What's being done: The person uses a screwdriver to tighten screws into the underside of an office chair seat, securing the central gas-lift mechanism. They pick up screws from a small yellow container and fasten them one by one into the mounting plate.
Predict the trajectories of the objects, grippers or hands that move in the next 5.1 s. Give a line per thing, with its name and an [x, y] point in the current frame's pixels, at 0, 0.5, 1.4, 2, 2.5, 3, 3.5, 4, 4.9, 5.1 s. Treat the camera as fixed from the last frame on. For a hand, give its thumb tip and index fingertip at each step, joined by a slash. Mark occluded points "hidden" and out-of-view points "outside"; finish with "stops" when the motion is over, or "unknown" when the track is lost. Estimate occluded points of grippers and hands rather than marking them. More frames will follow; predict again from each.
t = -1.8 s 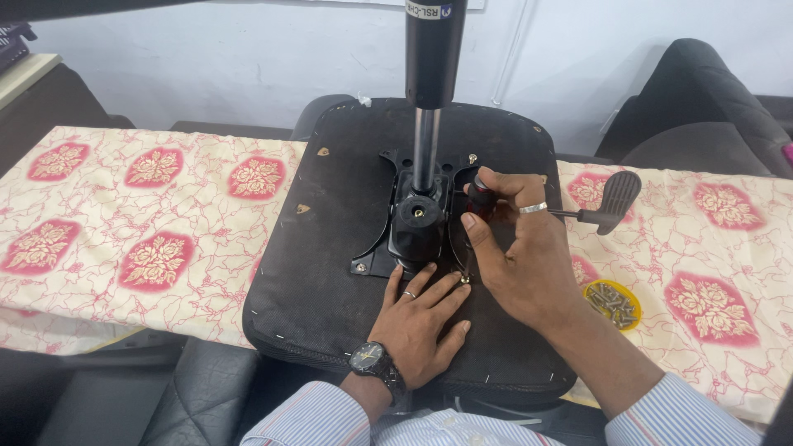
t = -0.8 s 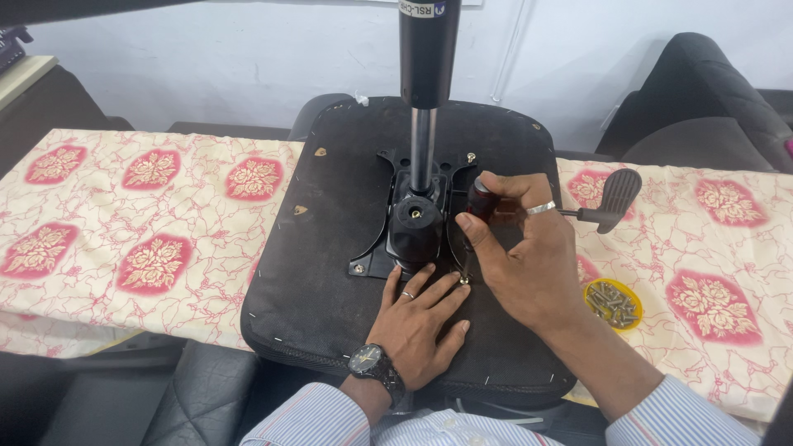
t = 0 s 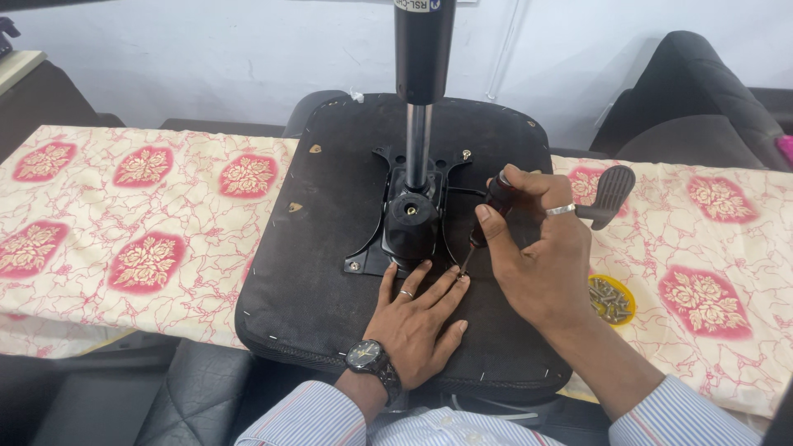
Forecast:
right hand: [484, 209]/[511, 177] [473, 220]/[501, 188] [478, 231]/[518, 195] [475, 217]/[498, 184] [463, 221]/[500, 196] [476, 204]/[514, 178] [487, 204]/[509, 172] [478, 212]/[504, 180] [460, 214]/[493, 183] [468, 205]/[490, 175]

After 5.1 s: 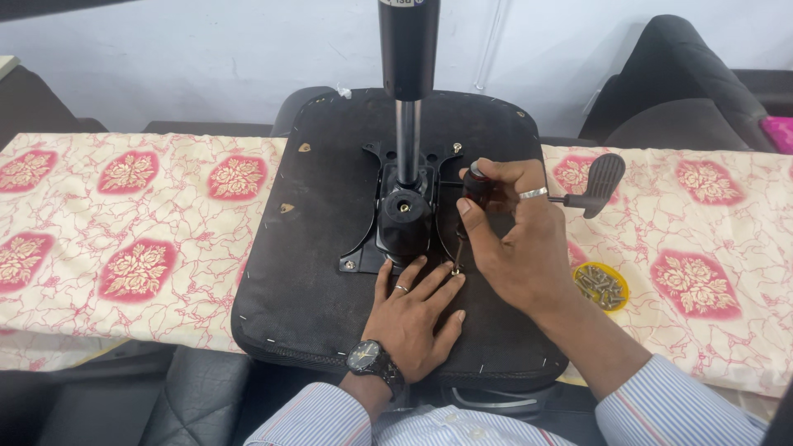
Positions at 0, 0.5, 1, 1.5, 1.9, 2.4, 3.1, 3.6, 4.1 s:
screwdriver with dark red handle: [470, 208] [469, 208] [471, 206] [486, 207] [476, 209] [479, 210] [474, 210] [481, 210] [481, 210]
right hand: [461, 199]/[482, 168] [463, 197]/[478, 168] [465, 205]/[479, 166] [484, 195]/[505, 155] [469, 206]/[488, 164] [475, 203]/[499, 165] [460, 202]/[492, 173] [476, 199]/[505, 168] [473, 196]/[501, 164]

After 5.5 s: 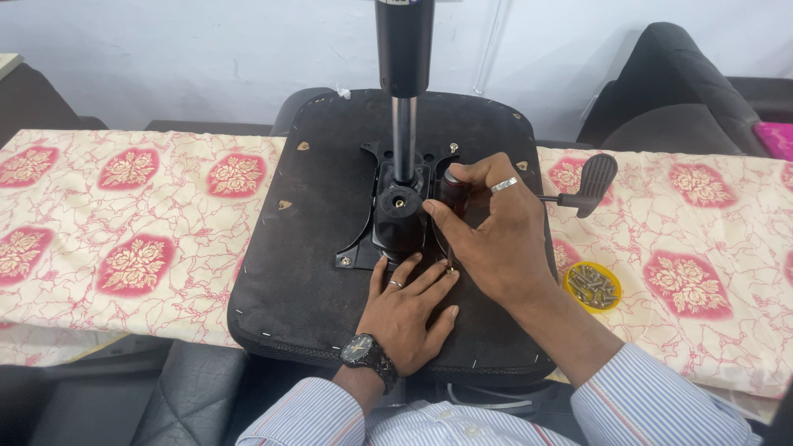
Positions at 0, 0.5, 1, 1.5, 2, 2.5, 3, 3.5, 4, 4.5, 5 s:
screwdriver with dark red handle: [452, 208] [456, 205] [457, 208] [459, 220] [468, 207] [466, 207] [475, 209] [467, 214] stops
right hand: [433, 205]/[459, 179] [442, 199]/[466, 173] [444, 206]/[464, 168] [445, 221]/[471, 190] [455, 203]/[479, 174] [456, 200]/[477, 168] [466, 200]/[492, 170] [459, 202]/[481, 172] [457, 207]/[478, 178] [460, 205]/[481, 177] [454, 205]/[476, 176]

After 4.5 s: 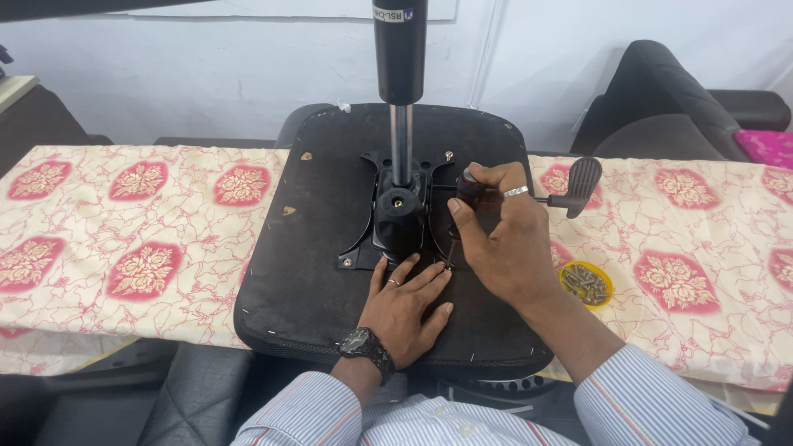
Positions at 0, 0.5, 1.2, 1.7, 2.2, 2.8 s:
screwdriver with dark red handle: [461, 211] [459, 207] [462, 203] [463, 205] [449, 206] [532, 271]
right hand: [455, 202]/[473, 175] [449, 202]/[469, 174] [456, 197]/[477, 170] [451, 202]/[476, 179] [439, 206]/[459, 181] [551, 201]/[556, 198]

